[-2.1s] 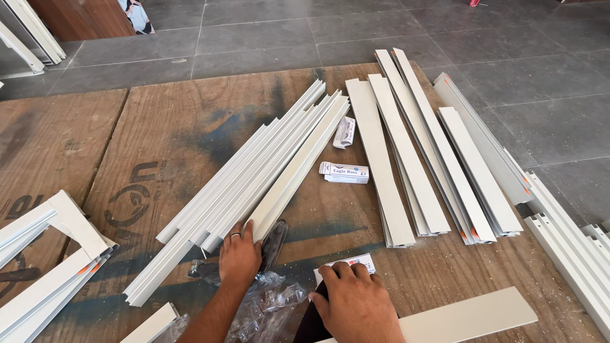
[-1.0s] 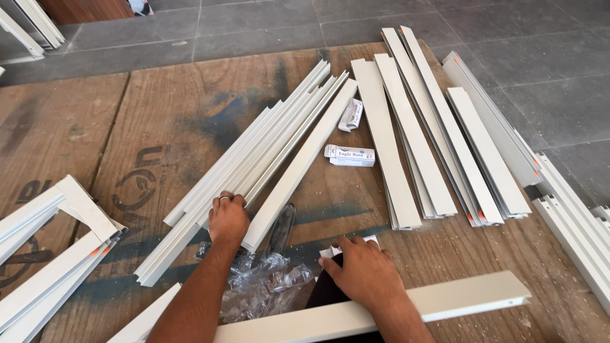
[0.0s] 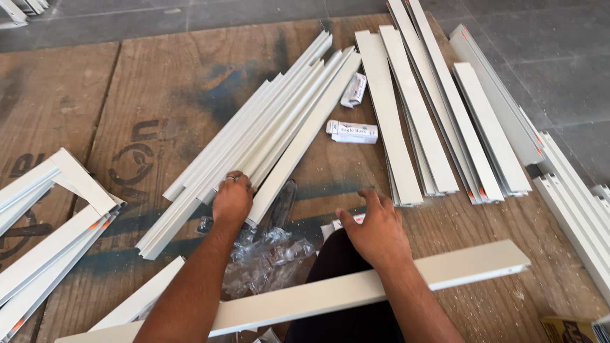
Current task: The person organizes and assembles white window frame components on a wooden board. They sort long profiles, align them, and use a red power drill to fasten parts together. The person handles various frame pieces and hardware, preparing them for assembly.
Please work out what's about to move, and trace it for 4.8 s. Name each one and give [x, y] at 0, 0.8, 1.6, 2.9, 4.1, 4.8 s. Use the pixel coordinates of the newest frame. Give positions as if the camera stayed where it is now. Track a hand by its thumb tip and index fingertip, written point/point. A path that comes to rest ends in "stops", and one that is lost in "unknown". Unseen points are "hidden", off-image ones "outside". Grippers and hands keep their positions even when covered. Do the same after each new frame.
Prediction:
medium white frame profile: hidden [273, 123] [271, 132] [293, 136] stops
left hand: [255, 190]/[248, 185] [258, 186]/[245, 166] [232, 173]/[229, 172] [235, 180]/[221, 168] [238, 189]/[225, 173] [236, 189]/[230, 165]
right hand: [339, 214]/[364, 194] [339, 217]/[362, 197] [335, 221]/[356, 202] [331, 219]/[353, 198] stops

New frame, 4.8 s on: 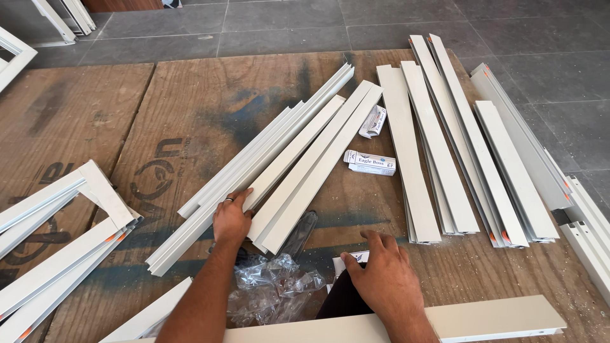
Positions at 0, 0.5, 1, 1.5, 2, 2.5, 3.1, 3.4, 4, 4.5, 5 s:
medium-short white frame profile: [275, 155] [275, 155] [280, 145] [292, 153] stops
long white frame profile: [255, 169] [255, 169] [255, 169] [255, 169] [255, 169] [259, 164] [258, 165] [259, 163] [265, 165] [268, 163] [265, 171]
long white frame profile: [248, 164] [248, 164] [248, 164] [248, 164] [248, 164] [252, 159] [250, 159] [253, 157] [258, 160] [261, 160] [272, 147]
left hand: [252, 214]/[249, 189] [236, 223]/[225, 207] [230, 196]/[227, 194] [232, 201]/[234, 204] [234, 202]/[235, 213] [206, 221]/[194, 206] [204, 214]/[188, 209] [206, 216]/[189, 208] [208, 234]/[187, 218] [218, 226]/[198, 208] [216, 230]/[196, 215]

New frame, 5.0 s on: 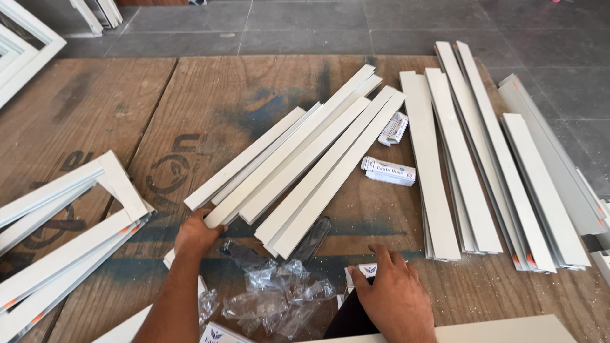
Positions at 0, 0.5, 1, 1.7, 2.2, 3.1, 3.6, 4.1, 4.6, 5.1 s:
short white frame profile: [245, 157] [245, 157] [248, 154] [262, 143] [261, 140] [259, 148] [257, 150] [261, 153] [264, 153] [249, 163]
short white frame profile: [266, 154] [266, 154] [266, 154] [275, 146] [273, 148] [272, 153] [272, 156] [272, 156] [270, 159] [256, 168]
left hand: [227, 228]/[209, 212] [214, 210]/[201, 206] [197, 200]/[177, 185] [230, 187]/[214, 173] [223, 181]/[211, 166] [214, 186]/[223, 163] [227, 192]/[224, 167] [224, 200]/[220, 172] [229, 198]/[219, 169] [193, 227]/[177, 211]
right hand: [354, 270]/[377, 251] [352, 274]/[375, 252] [352, 280]/[376, 258] [350, 285]/[373, 261] [351, 284]/[374, 261] [351, 284]/[375, 259] [352, 286]/[374, 261] [352, 282]/[374, 258] [351, 280]/[374, 258] [346, 281]/[368, 256]

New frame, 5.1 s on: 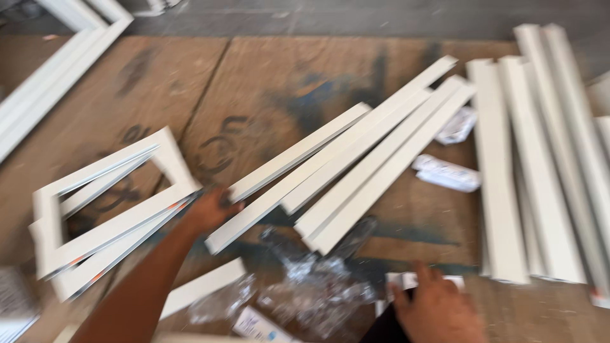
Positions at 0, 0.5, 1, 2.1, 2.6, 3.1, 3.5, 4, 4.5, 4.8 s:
long white frame profile: hidden [344, 155] [344, 155] [344, 155] [352, 153] [340, 159] [338, 159] [337, 158] [333, 168] [333, 168]
long white frame profile: [334, 152] [343, 145] [324, 136] [343, 148] [345, 144] [336, 149] [336, 151] [338, 150] [332, 161] [332, 161]
left hand: [241, 208]/[228, 191] [260, 220]/[248, 198] [238, 178]/[233, 182] [262, 219]/[252, 195] [263, 226]/[250, 196] [237, 237]/[226, 212] [234, 236]/[228, 219] [242, 240]/[230, 218] [323, 223]/[311, 201] [340, 214]/[335, 197]

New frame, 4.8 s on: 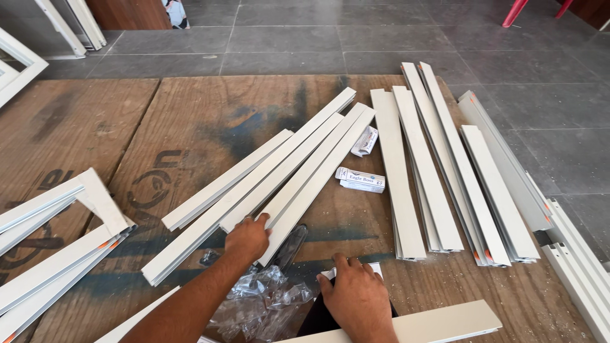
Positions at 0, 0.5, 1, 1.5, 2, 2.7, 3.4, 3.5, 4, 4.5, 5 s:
long white sash profile: [329, 338] [329, 338] [329, 338] [329, 338] [329, 338] [329, 338] [329, 338] [329, 338] [329, 338] [329, 338] outside
medium white frame profile: [316, 186] [316, 186] [316, 186] [316, 186] [316, 186] [316, 186] [319, 179] [320, 177] [314, 179] [322, 167] [322, 167]
medium white frame profile: [307, 171] [307, 171] [307, 171] [307, 171] [307, 171] [307, 171] [305, 171] [307, 172] [301, 172] [297, 180] [297, 180]
medium-short white frame profile: [282, 172] [282, 169] [282, 170] [282, 171] [295, 164] [289, 175] [280, 173] stops
left hand: [271, 230]/[267, 215] [255, 236]/[253, 212] [253, 241]/[245, 218] [246, 252]/[241, 224] [233, 219]/[239, 211] [243, 231]/[239, 225] [268, 259]/[241, 228] [264, 254]/[241, 229] [256, 253]/[231, 238] [186, 276]/[179, 260] outside
right hand: [321, 279]/[340, 263] [320, 279]/[338, 263] [322, 280]/[340, 264] [323, 281]/[341, 262] [322, 279]/[340, 263] [322, 278]/[340, 262] [323, 278]/[340, 260] [322, 278]/[339, 258] [321, 278]/[339, 259] [319, 280]/[337, 260] [337, 266]/[348, 245]

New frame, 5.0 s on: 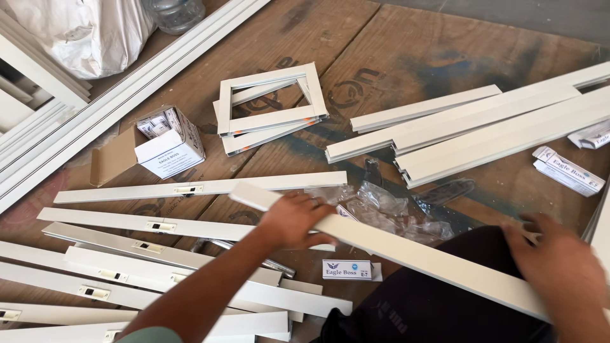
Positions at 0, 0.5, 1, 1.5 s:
long white sash profile: [424, 260] [548, 259] outside outside
left hand: [336, 245]/[332, 210] [443, 214]/[451, 167] [328, 231]/[326, 197] [517, 281]/[541, 246]
right hand: [508, 226]/[529, 217] [570, 314]/[606, 287] outside outside

